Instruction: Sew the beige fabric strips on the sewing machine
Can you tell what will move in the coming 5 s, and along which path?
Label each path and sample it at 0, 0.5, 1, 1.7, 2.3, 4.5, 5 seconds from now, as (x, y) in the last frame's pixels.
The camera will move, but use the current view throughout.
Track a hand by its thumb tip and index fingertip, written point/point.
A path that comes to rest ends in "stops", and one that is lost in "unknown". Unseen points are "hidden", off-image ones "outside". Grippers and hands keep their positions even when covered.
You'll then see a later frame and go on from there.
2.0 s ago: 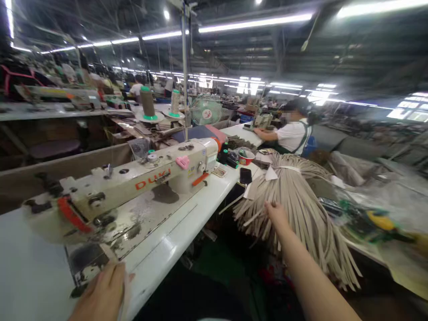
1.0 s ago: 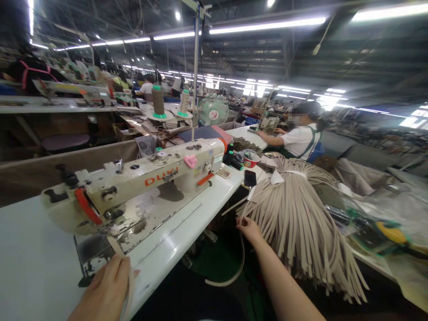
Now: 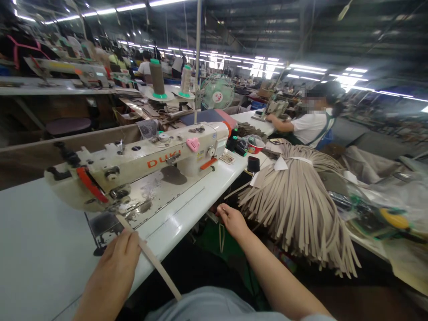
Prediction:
beige fabric strip: (148, 255) (146, 244) (123, 225) (105, 207) (77, 179) (75, 172) (59, 178)
beige fabric strip: (221, 236) (202, 224) (194, 226) (181, 231) (175, 234) (133, 230) (124, 232)
small dark thread snips: hidden (204, 227) (199, 224) (189, 232) (184, 235) (137, 228) (134, 230)
left hand: (132, 250)/(138, 235) (132, 242)/(138, 231) (132, 242)/(139, 231) (123, 241)/(134, 229) (108, 233)/(125, 217) (105, 196)/(107, 190) (68, 201)/(71, 210)
right hand: (217, 207)/(219, 214) (199, 225)/(195, 227) (187, 232)/(187, 224) (177, 237)/(179, 236) (174, 237)/(174, 231) (133, 230)/(127, 224) (122, 231)/(123, 229)

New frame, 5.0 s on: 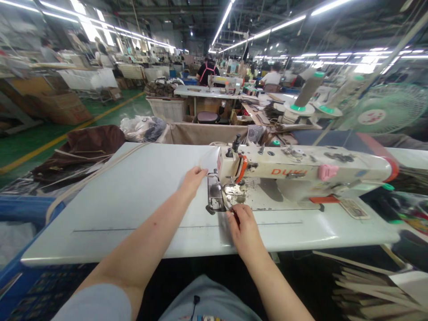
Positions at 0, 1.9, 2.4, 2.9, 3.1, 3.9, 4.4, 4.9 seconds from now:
beige fabric strip: (210, 153) hidden hidden (92, 177) stops
beige fabric strip: (229, 212) (225, 200) (223, 195) (222, 195) (223, 195) (224, 201) (226, 214) (225, 202)
small dark thread snips: (235, 217) hidden hidden hidden hidden (226, 224) (228, 228) (251, 221)
right hand: (229, 212)/(228, 209) (231, 221)/(227, 206) (228, 219)/(226, 202) (227, 220)/(226, 203) (227, 220)/(226, 202) (230, 222)/(228, 207) (231, 226)/(230, 210) (252, 218)/(247, 209)

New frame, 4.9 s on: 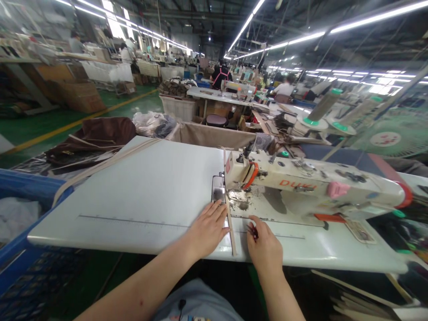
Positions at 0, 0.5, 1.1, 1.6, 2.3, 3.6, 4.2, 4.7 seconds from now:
beige fabric strip: (228, 207) (227, 189) (225, 173) (226, 169) (225, 168) (218, 162) (216, 167) (220, 167)
left hand: (230, 227)/(229, 208) (227, 225)/(229, 209) (225, 217)/(230, 204) (225, 209)/(228, 198) (222, 203)/(228, 198) (221, 193)/(221, 194) (220, 205)/(222, 205) (224, 212)/(226, 210)
right hand: (254, 227)/(250, 217) (259, 228)/(256, 219) (259, 230)/(256, 220) stops

